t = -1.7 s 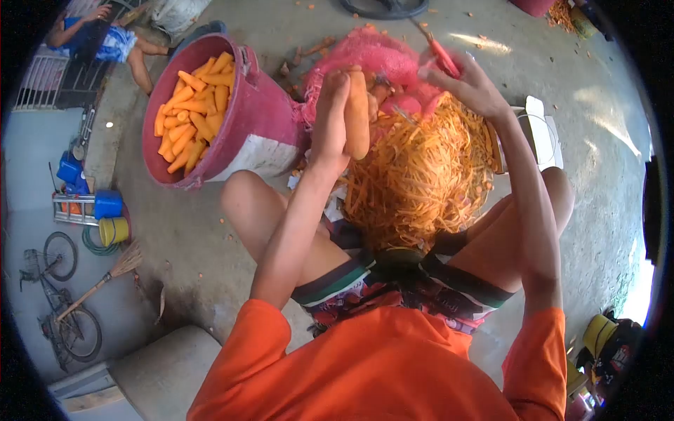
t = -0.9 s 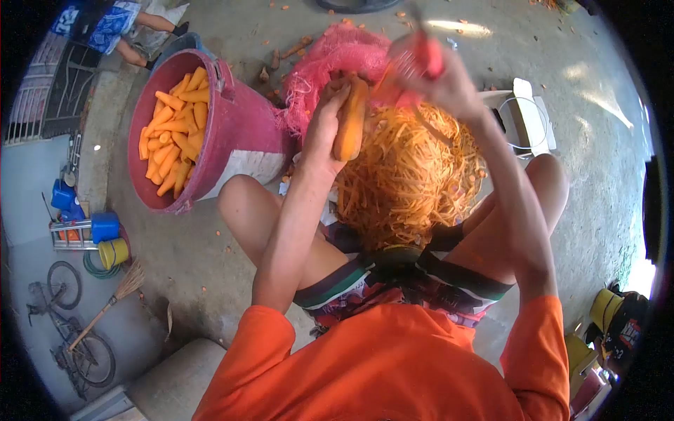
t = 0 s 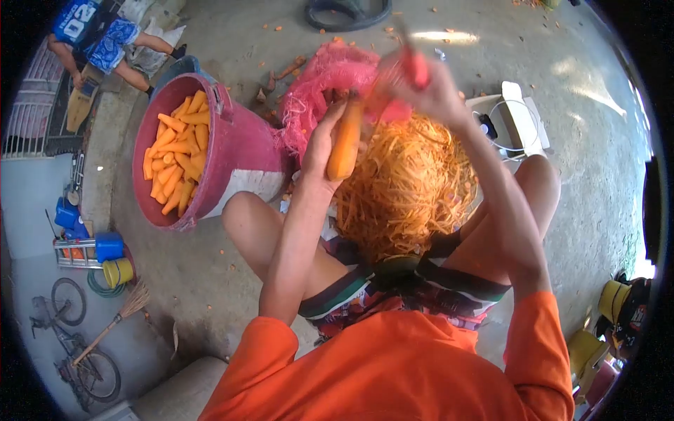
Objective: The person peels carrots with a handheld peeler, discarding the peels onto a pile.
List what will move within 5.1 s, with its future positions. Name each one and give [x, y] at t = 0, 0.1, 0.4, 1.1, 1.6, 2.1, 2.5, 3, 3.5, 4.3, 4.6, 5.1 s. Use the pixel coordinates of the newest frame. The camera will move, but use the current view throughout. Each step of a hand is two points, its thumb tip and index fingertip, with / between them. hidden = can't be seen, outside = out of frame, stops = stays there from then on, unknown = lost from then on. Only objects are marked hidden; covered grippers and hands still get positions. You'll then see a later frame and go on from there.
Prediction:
slender carrot: [345, 140] [348, 141] [351, 139] [346, 142] [347, 144] [347, 137] [346, 142] [341, 138] [356, 89] [465, 134] [465, 134] [467, 119]
red-orange vegetable peeler: [385, 84] [371, 108] [372, 115] [380, 91] [375, 88] [350, 158] [372, 91] [347, 161] [364, 102] [467, 65] [506, 76] [510, 70]
pink-handled knife: [413, 58] [393, 81] [394, 91] [421, 56] [413, 59] [373, 136] [405, 64] [382, 123] [399, 60] [500, 70] [527, 68] [525, 60]
left hand: [344, 108]/[354, 105] [344, 104]/[355, 101] [345, 107]/[359, 103] [338, 109]/[352, 107] [336, 108]/[353, 104] [333, 101]/[348, 100] [334, 107]/[349, 104] [330, 102]/[347, 98] [325, 103]/[341, 99] [414, 122]/[418, 126] [459, 130]/[459, 127] [466, 127]/[469, 119]
right hand: [381, 97]/[379, 77] [376, 105]/[373, 85] [378, 106]/[377, 88] [379, 93]/[380, 77] [376, 94]/[374, 80] [359, 125]/[355, 113] [381, 89]/[379, 75] [365, 121]/[362, 104] [363, 104]/[362, 82] [490, 30]/[487, 39] [516, 47]/[518, 60] [528, 51]/[522, 56]

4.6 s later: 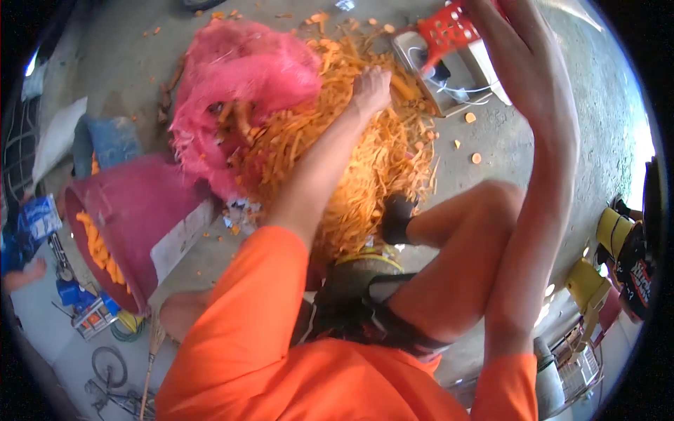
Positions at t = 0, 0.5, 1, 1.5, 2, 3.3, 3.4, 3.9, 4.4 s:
slender carrot: [403, 88] [396, 75] [148, 278] [144, 299] [154, 294] [134, 321] [141, 337] hidden hidden
thick carrot: hidden hidden hidden hidden hidden hidden hidden [188, 207] [241, 118]
red-orange vegetable peeler: [440, 34] [451, 13] [173, 296] [149, 310] [118, 265] hidden hidden [211, 221] [231, 159]
pink-handled knife: [499, 8] outside [153, 286] [115, 299] [72, 251] [167, 223] [201, 139] [153, 171] [176, 88]
left hand: [389, 88]/[389, 83] [397, 85]/[399, 73] [113, 235]/[134, 208] [120, 273]/[126, 253] [132, 265]/[145, 250] [146, 319]/[145, 286] [156, 337]/[149, 300] [131, 234]/[136, 221] [254, 124]/[234, 127]
right hand: outside outside [174, 296]/[130, 269] [141, 306]/[124, 300] [122, 270]/[105, 255] [177, 231]/[161, 213] [192, 164]/[195, 142] [155, 210]/[171, 159] [179, 123]/[197, 83]

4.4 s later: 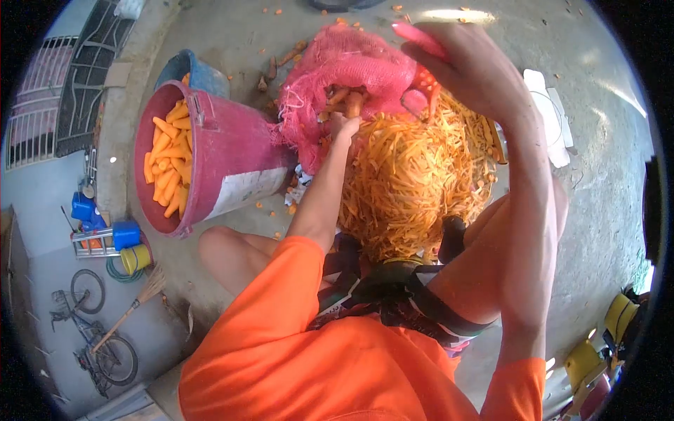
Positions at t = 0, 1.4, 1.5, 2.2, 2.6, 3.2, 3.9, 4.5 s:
thick carrot: [354, 105] [243, 181] [240, 182] [271, 172] [279, 179] [268, 171] [272, 183] [269, 179]
red-orange vegetable peeler: [423, 88] [394, 120] [371, 117] [291, 147] [293, 131] [286, 185] [279, 178] [282, 167]
pink-handled knife: [416, 37] [387, 78] [371, 68] [331, 118] [323, 106] [313, 147] [300, 137] [311, 129]
left hand: [360, 116]/[340, 112] [257, 161]/[250, 132] [232, 146]/[245, 119] [263, 128]/[287, 117] [269, 136]/[295, 125] [266, 131]/[290, 124] [263, 137]/[289, 126] [261, 137]/[287, 121]
right hand: [413, 51]/[422, 42] [374, 90]/[384, 79] [363, 97]/[370, 80] [297, 112]/[294, 95] [295, 115]/[291, 100] [290, 133]/[287, 120] [288, 147]/[279, 133] [280, 135]/[276, 118]

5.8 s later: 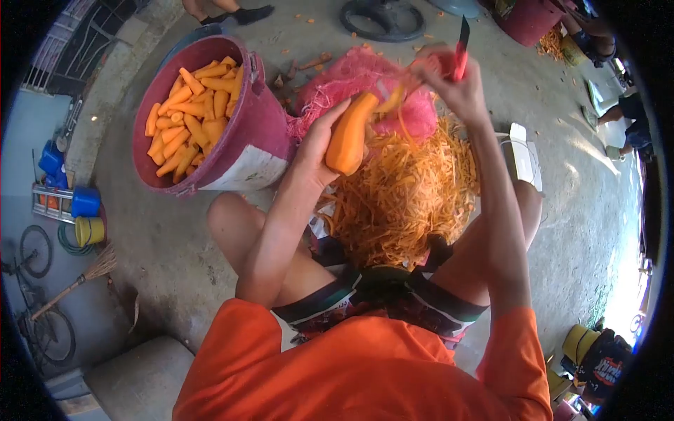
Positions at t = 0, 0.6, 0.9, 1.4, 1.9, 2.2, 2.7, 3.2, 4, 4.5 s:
thick carrot: [351, 134] [352, 132] [353, 135] [355, 135] [349, 133] [354, 139] [352, 134] [352, 139] [353, 152] [350, 143]
red-orange vegetable peeler: [409, 78] [415, 74] [405, 75] [376, 107] [398, 80] [389, 98] [400, 87] [369, 141] [420, 73] [416, 78]
pink-handled knife: [460, 51] [459, 50] [444, 60] [417, 91] [443, 59] [422, 80] [447, 62] [406, 114] [457, 55] [447, 57]
left hand: [344, 101]/[368, 102] [346, 101]/[364, 100] [350, 101]/[366, 99] [350, 99]/[367, 96] [346, 100]/[364, 98] [348, 101]/[363, 99] [347, 98]/[362, 99] [350, 99]/[371, 102] [355, 113]/[376, 118] [349, 109]/[370, 112]
right hand: [406, 79]/[412, 71] [411, 71]/[416, 56] [405, 74]/[407, 66] [394, 85]/[396, 76] [400, 82]/[402, 67] [391, 91]/[393, 80] [394, 99]/[396, 80] [387, 111]/[384, 97] [412, 81]/[414, 69] [410, 82]/[412, 73]

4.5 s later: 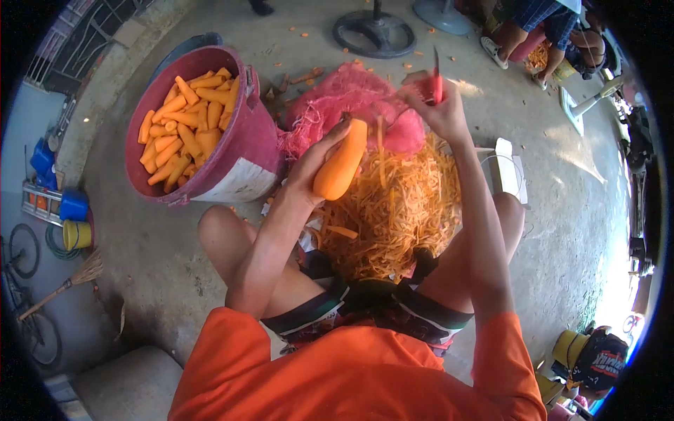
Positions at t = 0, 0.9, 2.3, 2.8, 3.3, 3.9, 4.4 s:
thick carrot: [341, 160] [338, 126] hidden hidden hidden hidden hidden
short tapered carrot: hidden hidden hidden hidden [351, 138] [339, 144] [336, 134]
red-orange vegetable peeler: [406, 98] hidden [455, 148] [476, 143] [436, 166] [403, 152] hidden
pink-handled knife: [437, 78] [369, 134] [452, 110] [474, 106] [432, 125] [412, 119] [367, 132]
left hand: [341, 127]/[361, 130] [353, 130]/[335, 114] [372, 129]/[372, 132] [370, 123]/[361, 119] [343, 121]/[362, 122] [332, 132]/[349, 139] [322, 110]/[349, 112]
right hand: [401, 102]/[403, 93] [372, 147]/[368, 133] [454, 123]/[459, 122] [479, 119]/[481, 121] [435, 140]/[436, 130] [400, 129]/[403, 125] [380, 145]/[373, 129]

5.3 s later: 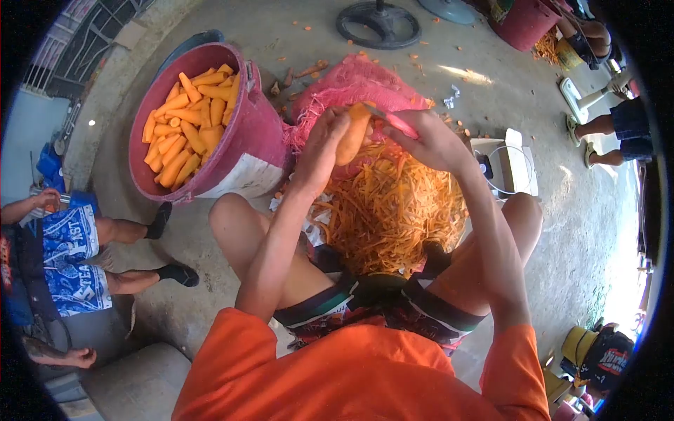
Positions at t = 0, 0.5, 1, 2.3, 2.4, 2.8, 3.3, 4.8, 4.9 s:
short tapered carrot: [353, 134] [334, 143] [336, 154] [335, 147] [336, 149] [346, 145] [343, 152] [345, 150] [344, 157]
red-orange vegetable peeler: hidden [400, 122] [381, 98] [378, 98] [353, 146] [375, 106] [394, 89] [391, 111] [353, 161]
pink-handled knife: [392, 120] [407, 101] [417, 74] [421, 67] [388, 106] [405, 79] [431, 61] [435, 78] [390, 122]
left hand: [354, 116]/[357, 113] [327, 119]/[342, 113] [327, 125]/[348, 121] [325, 119]/[342, 119] [327, 118]/[344, 119] [329, 121]/[351, 116] [337, 120]/[356, 120] stops
right hand: [391, 130]/[390, 123] [395, 124]/[396, 116] [378, 95]/[381, 81] [380, 94]/[381, 83] [370, 109]/[374, 102] [373, 109]/[381, 100] [390, 89]/[392, 74] [381, 118]/[380, 98] [374, 130]/[373, 110]

